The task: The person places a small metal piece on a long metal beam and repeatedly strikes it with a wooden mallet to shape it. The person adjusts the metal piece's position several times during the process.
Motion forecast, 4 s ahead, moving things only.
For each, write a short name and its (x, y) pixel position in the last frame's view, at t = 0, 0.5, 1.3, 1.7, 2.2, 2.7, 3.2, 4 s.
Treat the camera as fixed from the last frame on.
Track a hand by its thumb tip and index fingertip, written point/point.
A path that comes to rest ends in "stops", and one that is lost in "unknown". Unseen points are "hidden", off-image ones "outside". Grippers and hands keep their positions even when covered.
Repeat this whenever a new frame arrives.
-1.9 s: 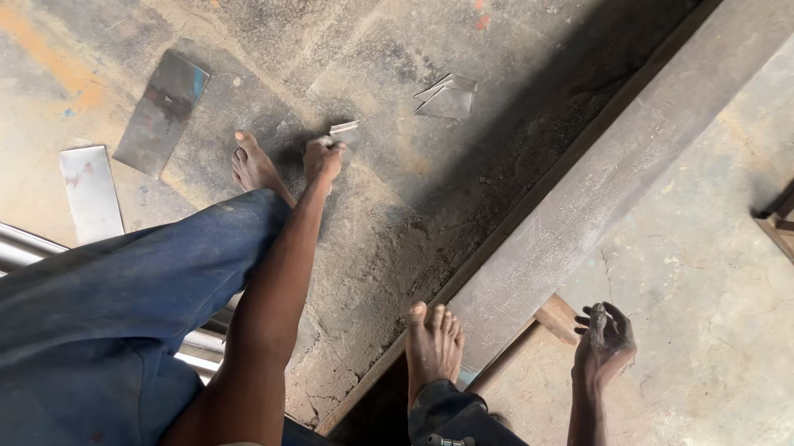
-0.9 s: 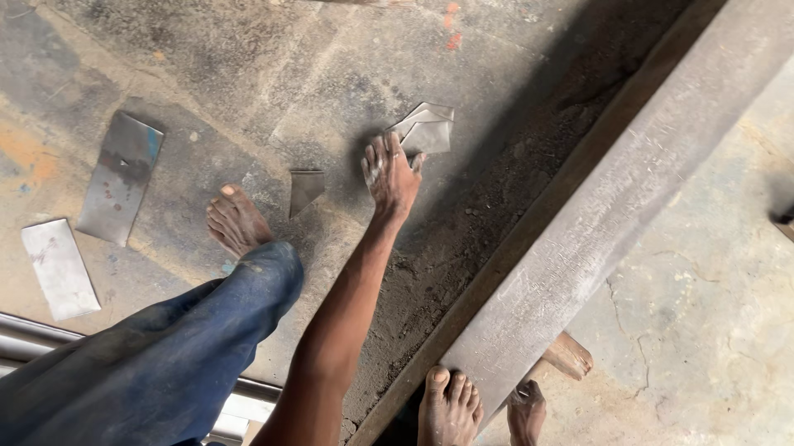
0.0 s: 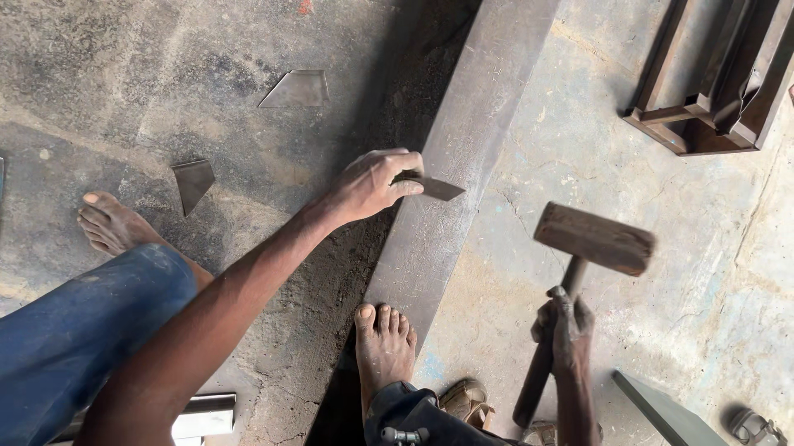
wooden mallet: (586, 254) (518, 249) (501, 225) (537, 221) (500, 247) (482, 264) stops
shiny angled sheet metal piece: (433, 187) (410, 209) (420, 201) (420, 203) (416, 202) (406, 211) (414, 226) (427, 231)
left hand: (419, 189)/(413, 181) (398, 197)/(404, 165) (426, 203)/(403, 203) (425, 202)/(410, 199) (425, 202)/(417, 204) (412, 145)/(381, 127) (382, 223)/(363, 209) (389, 258)/(423, 217)
right hand: (557, 291)/(549, 297) (484, 302)/(501, 294) (503, 283)/(496, 293) (506, 286)/(504, 292) (486, 304)/(488, 305) (487, 308)/(507, 299) (434, 258)/(428, 250) (427, 260)/(427, 254)

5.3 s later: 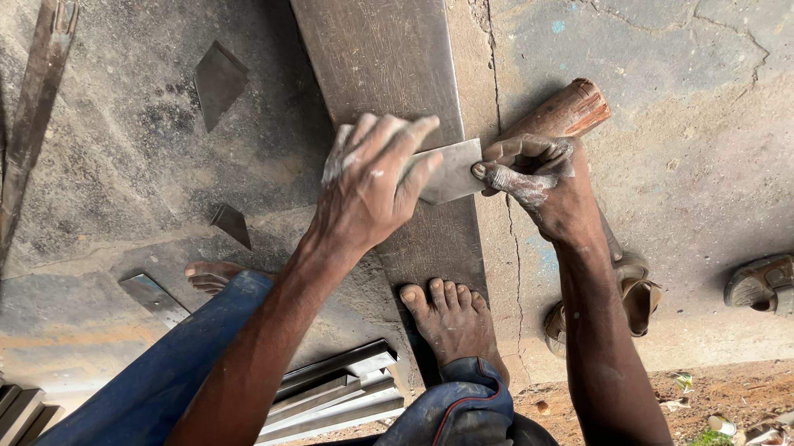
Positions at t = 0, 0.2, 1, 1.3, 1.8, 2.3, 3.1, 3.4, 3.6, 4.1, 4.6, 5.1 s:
left hand: (439, 162)/(430, 117) (457, 86)/(426, 35) (462, 85)/(435, 29) (471, 85)/(439, 24) (427, 177)/(392, 162) (428, 169)/(386, 154) (433, 169)/(393, 157) (434, 169)/(388, 151) (434, 168)/(387, 142) (432, 166)/(391, 155) (431, 164)/(389, 147) (431, 160)/(389, 143)
right hand: (486, 171)/(488, 157) (483, 169)/(487, 159) (493, 180)/(490, 169) (478, 181)/(482, 166) (471, 176)/(475, 172) (486, 170)/(480, 162) (499, 184)/(496, 173) (483, 188)/(482, 173) (493, 177)/(486, 170) (489, 178)/(487, 168) (562, 165)/(573, 155) (535, 205)/(537, 205)

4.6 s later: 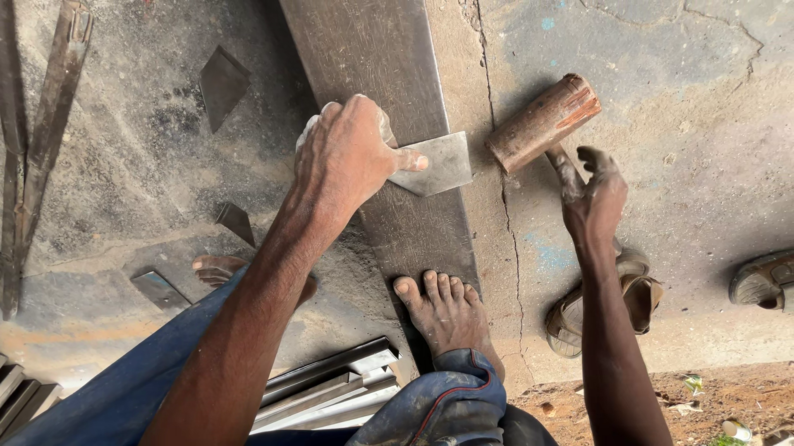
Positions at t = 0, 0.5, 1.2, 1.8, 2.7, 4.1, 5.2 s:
wooden mallet: (548, 136) (546, 139) (551, 172) (587, 176) (728, 172) (615, 201) (747, 128)
shiny angled sheet metal piece: (433, 164) (431, 160) (435, 165) (432, 157) (430, 157) (428, 155) (420, 152)
left hand: (423, 159)/(383, 144) (424, 156)/(383, 140) (427, 157)/(381, 137) (423, 152)/(380, 133) (423, 153)/(380, 140) (421, 152)/(376, 128) (413, 151)/(369, 138)
right hand: (560, 162)/(572, 152) (533, 202)/(535, 203) (560, 222)/(566, 229) (560, 235)/(565, 246) (645, 239)/(638, 244) (591, 254)/(593, 255) (646, 206)/(639, 209)

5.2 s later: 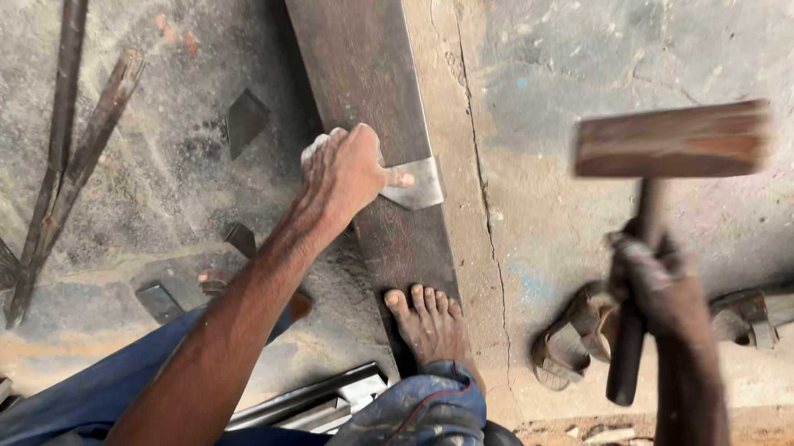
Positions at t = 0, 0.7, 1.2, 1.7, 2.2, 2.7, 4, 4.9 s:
wooden mallet: (664, 164) (509, 149) (571, 152) (590, 130) (482, 143) (510, 135) (537, 124) (514, 162)
shiny angled sheet metal piece: (413, 183) (414, 179) (413, 176) (411, 176) (408, 171) (424, 180) (394, 195) (405, 190)
left hand: (406, 181)/(368, 169) (411, 176)/(373, 154) (409, 173)/(368, 153) (408, 173)/(371, 146) (409, 167)/(370, 144) (414, 208)/(399, 219) (380, 197)/(370, 225) (399, 202)/(392, 201)
right hand: (611, 237)/(606, 240) (529, 217)/(534, 211) (559, 231)/(559, 217) (546, 204)/(549, 190) (512, 203)/(514, 187) (505, 183)/(486, 172) (539, 208)/(530, 197) (508, 287)/(514, 264)

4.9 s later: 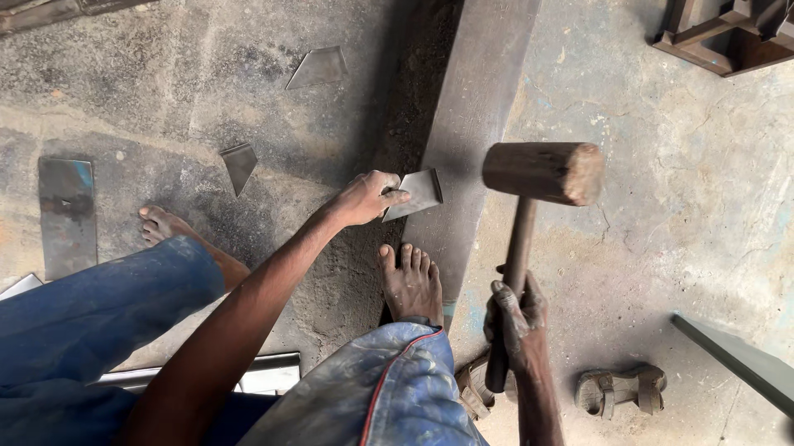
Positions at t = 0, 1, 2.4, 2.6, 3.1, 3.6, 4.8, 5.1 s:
wooden mallet: (536, 190) (530, 222) (698, 285) (522, 246) (682, 279) (545, 269) (539, 272) (663, 277)
shiny angled sheet metal piece: (416, 193) (438, 204) (442, 204) (442, 209) (460, 216) (449, 213) (441, 218) (439, 216)
left hand: (409, 199)/(395, 200) (431, 212)/(400, 210) (445, 161)/(457, 131) (440, 164)/(455, 135) (460, 170)/(472, 137) (452, 164)/(458, 136) (442, 168)/(453, 143) (443, 168)/(452, 143)
right hand: (496, 283)/(497, 272) (492, 302)/(487, 292) (588, 370)/(590, 353) (493, 322)/(494, 317) (581, 352)/(578, 338) (490, 346)/(494, 339) (493, 335)/(495, 327) (580, 359)/(567, 365)

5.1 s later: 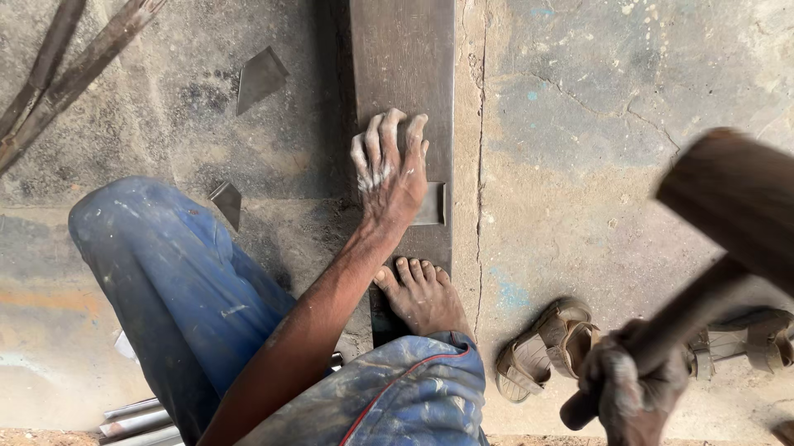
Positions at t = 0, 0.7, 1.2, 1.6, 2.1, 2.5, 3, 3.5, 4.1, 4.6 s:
wooden mallet: (744, 229) (579, 262) (487, 257) (678, 259) (529, 233) (752, 309) (701, 324) (677, 308) (506, 191) outside
shiny angled sheet metal piece: (429, 204) (434, 201) (433, 193) (434, 191) (439, 189) (438, 189) (438, 187) (440, 187) (446, 186) (449, 179)
left hand: (422, 145)/(420, 118) (411, 138)/(414, 114) (406, 139)/(411, 111) (413, 128)/(406, 104) (409, 146)/(416, 116) (415, 144)/(413, 120) (415, 139)/(414, 118) (417, 137)/(416, 117) (418, 135)/(420, 114) (429, 131)/(421, 103)
right hand: (618, 353)/(610, 352) (506, 337)/(516, 324) (492, 337)/(512, 320) (553, 331)/(552, 329) (514, 315)/(514, 319) (549, 346)/(552, 349) (535, 353)/(539, 339) (528, 317)/(531, 327) (522, 299)/(520, 308) (784, 430)/outside

